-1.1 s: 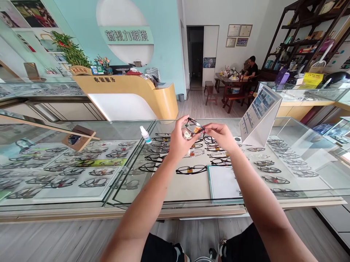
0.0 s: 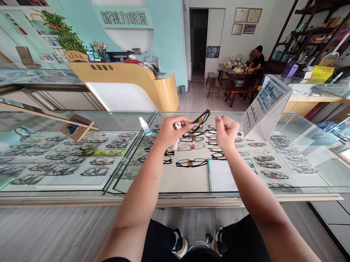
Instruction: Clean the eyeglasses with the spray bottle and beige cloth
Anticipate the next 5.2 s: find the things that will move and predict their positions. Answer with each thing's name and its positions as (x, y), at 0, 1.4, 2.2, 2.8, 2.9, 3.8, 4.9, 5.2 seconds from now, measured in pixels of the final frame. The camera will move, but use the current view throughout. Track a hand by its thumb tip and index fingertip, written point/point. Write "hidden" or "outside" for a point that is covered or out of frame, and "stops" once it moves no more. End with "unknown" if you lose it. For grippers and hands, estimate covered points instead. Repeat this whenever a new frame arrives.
black-framed eyeglasses: (198, 122) (190, 154) stops
clear-framed eyeglasses: (191, 146) (191, 146) (200, 139) (199, 117) (198, 116) (200, 115) (194, 113) (180, 103)
beige cleaning cloth: (176, 136) (187, 140) (187, 136) (185, 139) (185, 139) (184, 139) (185, 137) (179, 135)
left hand: (194, 125)/(192, 125) (189, 146)/(190, 144) (198, 139)/(196, 141) (196, 121)/(194, 121) (196, 121)/(194, 121) (197, 121)/(195, 122) (193, 119)/(192, 119) (180, 112)/(180, 114)
right hand: (216, 115)/(225, 132) (213, 113)/(224, 129) (213, 113)/(223, 129) (197, 123)/(197, 128) (198, 123)/(198, 128) (223, 111)/(223, 105) (212, 124)/(208, 112) (209, 122)/(207, 127)

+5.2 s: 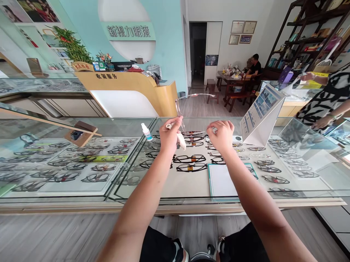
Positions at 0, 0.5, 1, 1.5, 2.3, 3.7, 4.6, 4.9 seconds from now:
clear-framed eyeglasses: (180, 111) (195, 119) (205, 116) (206, 118) (206, 118) (207, 116) (207, 116) (204, 118)
small white spray bottle: (147, 132) (147, 132) (147, 132) (147, 132) (143, 129) (168, 116) (173, 125) (171, 128)
beige cleaning cloth: (180, 140) (188, 143) (184, 146) (162, 136) (160, 137) (174, 136) (177, 143) (177, 144)
left hand: (181, 118)/(181, 120) (195, 125)/(194, 125) (196, 125)/(195, 120) (152, 118)/(144, 121) (156, 126)/(151, 127) (171, 112)/(173, 117) (179, 118)/(174, 123) (155, 108)/(172, 128)
right hand: (209, 127)/(207, 132) (196, 133)/(194, 123) (197, 132)/(195, 123) (199, 132)/(197, 124) (199, 131)/(197, 125) (199, 130)/(197, 124) (198, 131)/(197, 125) (197, 132)/(194, 126)

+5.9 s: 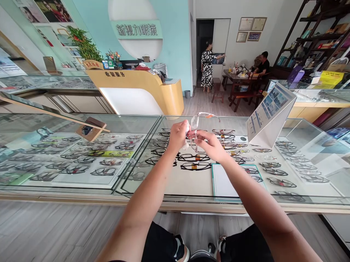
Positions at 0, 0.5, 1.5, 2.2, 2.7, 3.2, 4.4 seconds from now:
clear-framed eyeglasses: (196, 130) (205, 122) (209, 122) (208, 122) (208, 121) (201, 126) (211, 118)
small white spray bottle: (186, 128) (190, 129) (144, 119) (147, 129) (151, 130) stops
beige cleaning cloth: (184, 146) (186, 146) (164, 137) (161, 142) (159, 141) (181, 132) (200, 135)
left hand: (188, 118)/(188, 133) (191, 122)/(190, 137) (156, 114)/(155, 119) (158, 131)/(154, 125) (155, 126)/(141, 119) (177, 129)/(178, 115) (201, 136)/(202, 131)
right hand: (194, 140)/(187, 137) (202, 130)/(195, 126) (205, 129)/(200, 126) (205, 129)/(200, 126) (203, 130)/(198, 127) (199, 133)/(192, 130) (208, 128)/(200, 125)

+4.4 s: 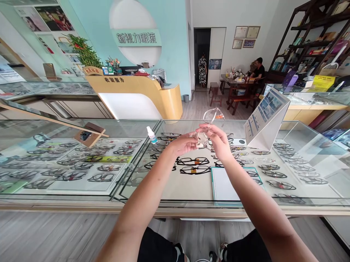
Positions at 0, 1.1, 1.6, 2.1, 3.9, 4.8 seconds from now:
clear-framed eyeglasses: (209, 122) (207, 126) (198, 133) (198, 137) stops
beige cleaning cloth: (199, 139) (186, 126) (187, 128) (191, 127) hidden (194, 133)
left hand: (201, 140)/(201, 134) (181, 118)/(181, 121) (188, 122)/(183, 127) (183, 120)/(183, 122) unknown
right hand: (206, 131)/(199, 129) (203, 132)/(199, 133) (194, 140)/(190, 141) (195, 140)/(190, 141) (194, 142)/(188, 145) (197, 142)/(189, 145)

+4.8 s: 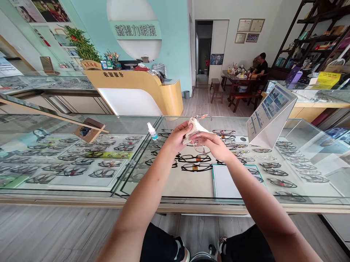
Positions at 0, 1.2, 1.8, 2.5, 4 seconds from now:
left hand: (194, 123)/(194, 127) (200, 131)/(196, 129) (199, 128)/(195, 129) (196, 132)/(195, 129) (196, 132)/(197, 127)
right hand: (198, 139)/(190, 142) (198, 136)/(192, 145) (199, 138)/(193, 146) (202, 136)/(196, 144) (203, 134)/(197, 144)

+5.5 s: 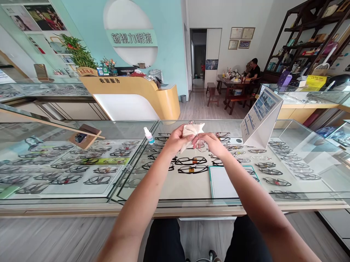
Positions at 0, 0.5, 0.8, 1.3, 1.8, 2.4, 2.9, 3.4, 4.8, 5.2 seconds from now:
clear-framed eyeglasses: (197, 140) (196, 141) (195, 141) (194, 140) (194, 140) (194, 140) (194, 140) (205, 124) (199, 126) (199, 127)
beige cleaning cloth: (192, 132) (192, 133) (191, 135) (191, 132) (191, 131) (192, 130) (190, 134) (191, 137) (196, 143) (199, 140)
left hand: (195, 135)/(193, 127) (195, 134)/(194, 128) (196, 135)/(192, 129) (196, 133)/(191, 132) (195, 131)/(191, 131) (191, 129)/(191, 128) (188, 126)/(189, 134) (189, 125)/(195, 130) (204, 140)/(202, 141) (206, 143)/(203, 140)
right hand: (198, 137)/(195, 146) (197, 137)/(193, 147) (195, 139)/(191, 149) (193, 139)/(190, 148) (192, 139)/(188, 149) (194, 137)/(188, 146) (192, 140)/(188, 150) (206, 125)/(198, 132) (199, 131)/(189, 135) (201, 130)/(192, 133)

